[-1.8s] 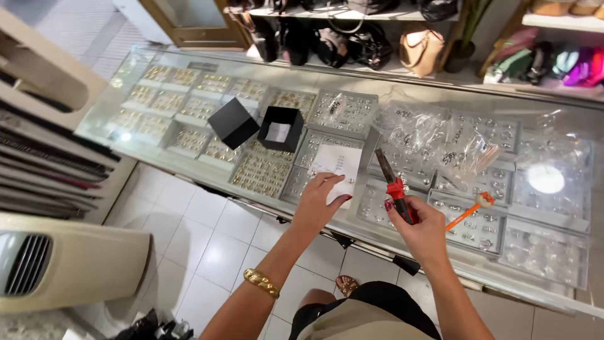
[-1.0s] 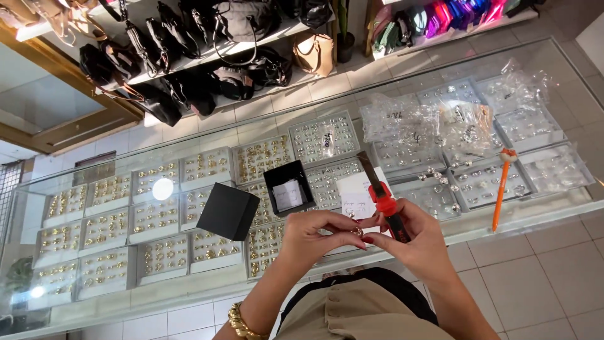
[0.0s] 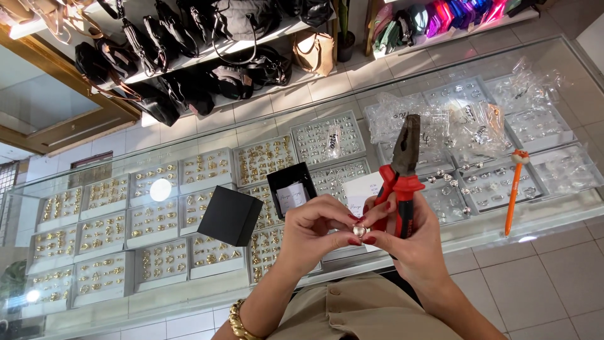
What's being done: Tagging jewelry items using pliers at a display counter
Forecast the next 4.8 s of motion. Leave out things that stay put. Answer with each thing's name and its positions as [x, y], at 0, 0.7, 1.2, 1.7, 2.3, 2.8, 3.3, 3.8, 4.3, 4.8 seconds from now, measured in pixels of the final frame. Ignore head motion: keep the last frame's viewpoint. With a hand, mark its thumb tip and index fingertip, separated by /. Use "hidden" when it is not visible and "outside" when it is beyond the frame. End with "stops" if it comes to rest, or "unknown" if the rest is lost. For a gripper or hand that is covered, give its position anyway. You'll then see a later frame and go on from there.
red-handled pliers: [402, 181] [414, 222] [417, 220] [410, 187] [415, 198] [421, 195] [425, 197] [455, 217] [453, 248] [450, 252]
small silver earring: [359, 230] [328, 228] [331, 240] hidden hidden hidden hidden [351, 242] [362, 258] [376, 278]
left hand: [359, 240]/[354, 224] [327, 238]/[320, 234] [333, 249]/[324, 247] [379, 273]/[375, 266] [370, 267]/[368, 265] [397, 277]/[395, 277] [384, 269]/[382, 265] [356, 257]/[348, 238] [365, 274]/[356, 266] [364, 288]/[364, 280]
right hand: [368, 236]/[389, 212] [411, 229]/[432, 229] [414, 234]/[414, 222] [422, 196]/[409, 227] [424, 226]/[402, 197] [411, 212]/[385, 204] [420, 221]/[417, 233] [448, 230]/[453, 220] [457, 227]/[472, 251] [454, 224]/[473, 251]

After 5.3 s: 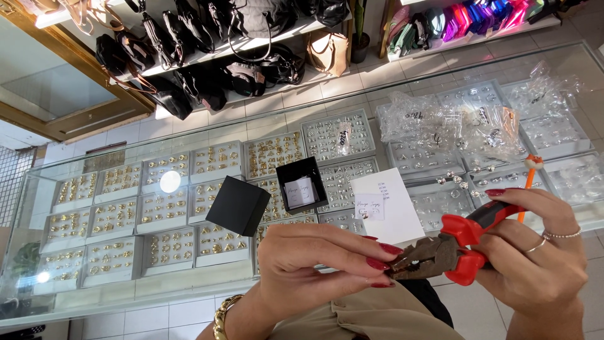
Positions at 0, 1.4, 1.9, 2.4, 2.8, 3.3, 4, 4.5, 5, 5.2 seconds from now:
red-handled pliers: [462, 249] [467, 255] [469, 257] [448, 194] [430, 186] [431, 182] [436, 183] stops
small silver earring: [388, 268] [395, 279] [399, 280] [384, 224] [379, 202] [375, 186] [388, 193] [411, 200] [408, 188] [412, 183]
small white earring card: [369, 207] [369, 207] [369, 207] [369, 207] [369, 207] [369, 207] [375, 205] [378, 204] [390, 181] [394, 180]
left hand: [378, 279]/[379, 271] [388, 296]/[386, 282] [389, 298]/[387, 284] [366, 199]/[366, 193] [373, 186]/[368, 177] [389, 191]/[380, 180] [396, 204]/[392, 183] [365, 204]/[363, 188] [390, 183]/[383, 184] [388, 183]/[381, 185]
right hand: [446, 224]/[483, 249] [477, 237]/[494, 258] [484, 239]/[493, 257] [429, 219]/[456, 211] [424, 197]/[439, 196] [424, 195]/[434, 191] [394, 203]/[395, 190] [409, 200]/[412, 191] [411, 194]/[414, 186] [416, 187]/[419, 182]

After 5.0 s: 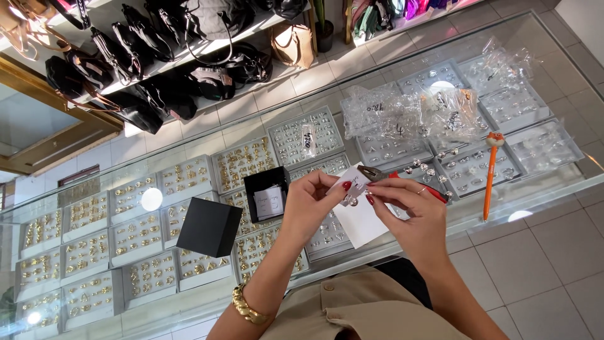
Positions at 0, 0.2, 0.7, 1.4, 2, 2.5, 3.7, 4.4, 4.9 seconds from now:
small silver earring: [367, 192] [367, 189] [372, 193] hidden hidden hidden hidden [412, 263] hidden
small white earring card: [350, 185] [352, 186] [358, 197] [385, 218] [383, 257] [380, 264] [404, 275] [415, 276] [410, 270]
left hand: [350, 188]/[345, 189] [346, 190]/[341, 192] [366, 204]/[359, 204] [372, 273]/[366, 187] [382, 236]/[387, 225] [376, 243]/[374, 236] [391, 248]/[396, 240] [425, 316]/[408, 263] [425, 275]/[427, 262]
right hand: [371, 197]/[372, 189] [372, 192]/[372, 189] [379, 197]/[385, 192] [397, 210]/[427, 222] [394, 245]/[435, 252] [388, 252]/[434, 253] [411, 258]/[442, 252] [416, 267]/[457, 269] [420, 277]/[451, 299]

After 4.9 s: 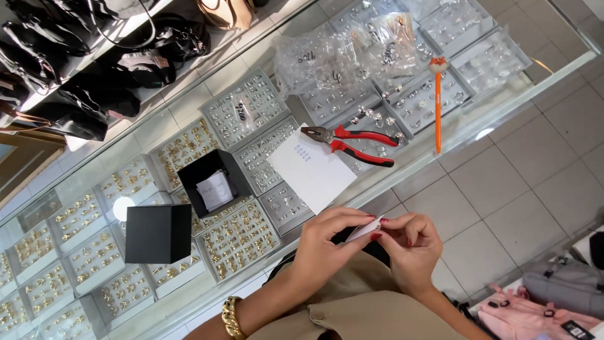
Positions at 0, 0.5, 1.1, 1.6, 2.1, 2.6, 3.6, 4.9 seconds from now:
red-handled pliers: [340, 140] [340, 140] [340, 140] [340, 140] [340, 140] [340, 140] [337, 141] outside
small silver earring: hidden hidden [356, 228] [356, 227] [353, 227] [349, 227] hidden [271, 133]
small white earring card: [364, 229] [364, 222] [360, 222] [359, 221] [359, 220] [347, 214] [262, 135] [260, 132]
left hand: [375, 234]/[374, 220] [359, 215]/[368, 209] [352, 208]/[365, 208] [357, 207]/[365, 206] [363, 205]/[366, 205] [343, 207]/[347, 199] [245, 139]/[248, 124] [244, 156]/[254, 143]
right hand: [378, 232]/[410, 246] [370, 226]/[392, 233] [366, 225]/[389, 230] [368, 222]/[390, 228] [369, 219]/[391, 226] [363, 222]/[382, 218] [331, 157]/[328, 129] outside

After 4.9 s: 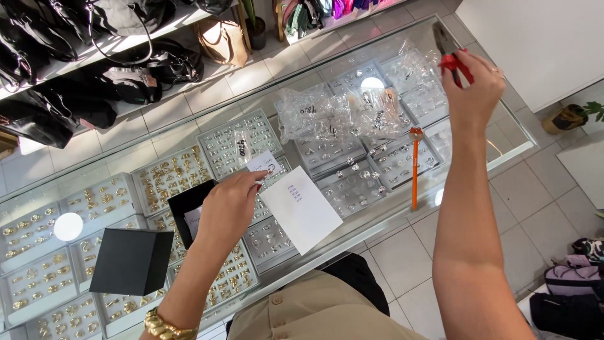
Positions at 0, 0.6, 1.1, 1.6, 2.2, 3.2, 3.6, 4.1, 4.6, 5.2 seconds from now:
red-handled pliers: [451, 60] [421, 80] [425, 83] stops
small silver earring: [273, 168] [273, 168] [273, 168] [273, 168] [273, 168] [272, 167] [272, 167] [284, 184] [287, 190] [301, 214]
small white earring card: [265, 167] [258, 166] [258, 166] [258, 166] [258, 166] [264, 160] [260, 159] [271, 178] [273, 182] [293, 200]
white price sticker sheet: [301, 210] [301, 210] [307, 208] [304, 222] stops
left hand: [252, 187]/[263, 177] [281, 225]/[269, 228] [299, 208]/[276, 184] [289, 211]/[273, 190] [292, 212]/[275, 187] [265, 166]/[262, 166] [262, 157]/[252, 167] [272, 175]/[260, 186] [274, 185]/[265, 193] [292, 203]/[288, 206]
right hand: [444, 65]/[458, 51] [416, 91]/[420, 76] [366, 141]/[362, 135] [290, 193]/[286, 191] [290, 195]/[290, 192] [302, 171]/[301, 164] [300, 172]/[300, 163] [299, 180]/[326, 164] [298, 180]/[326, 169] [309, 203]/[308, 199]

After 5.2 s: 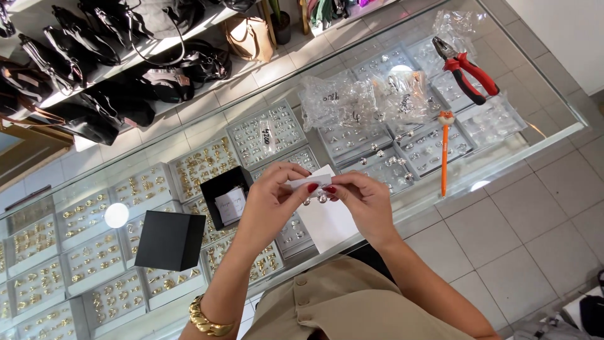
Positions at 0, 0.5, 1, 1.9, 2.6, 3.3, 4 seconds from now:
small silver earring: [323, 197] [314, 167] [307, 146] stops
small white earring card: [314, 183] [304, 161] [302, 142] stops
small white earring card: hidden hidden hidden [227, 206] [204, 206] [312, 170] [324, 168]
left hand: [312, 184]/[309, 187] [274, 189]/[268, 177] [212, 200]/[210, 193] [230, 217]/[219, 196] [196, 199]/[199, 191] [311, 188]/[317, 176] [316, 193]/[316, 172]
right hand: [331, 186]/[329, 183] [312, 158]/[311, 153] [316, 136]/[317, 128] [335, 170]/[327, 162] [323, 189]/[314, 179] [328, 191]/[320, 182] [326, 196]/[319, 179]

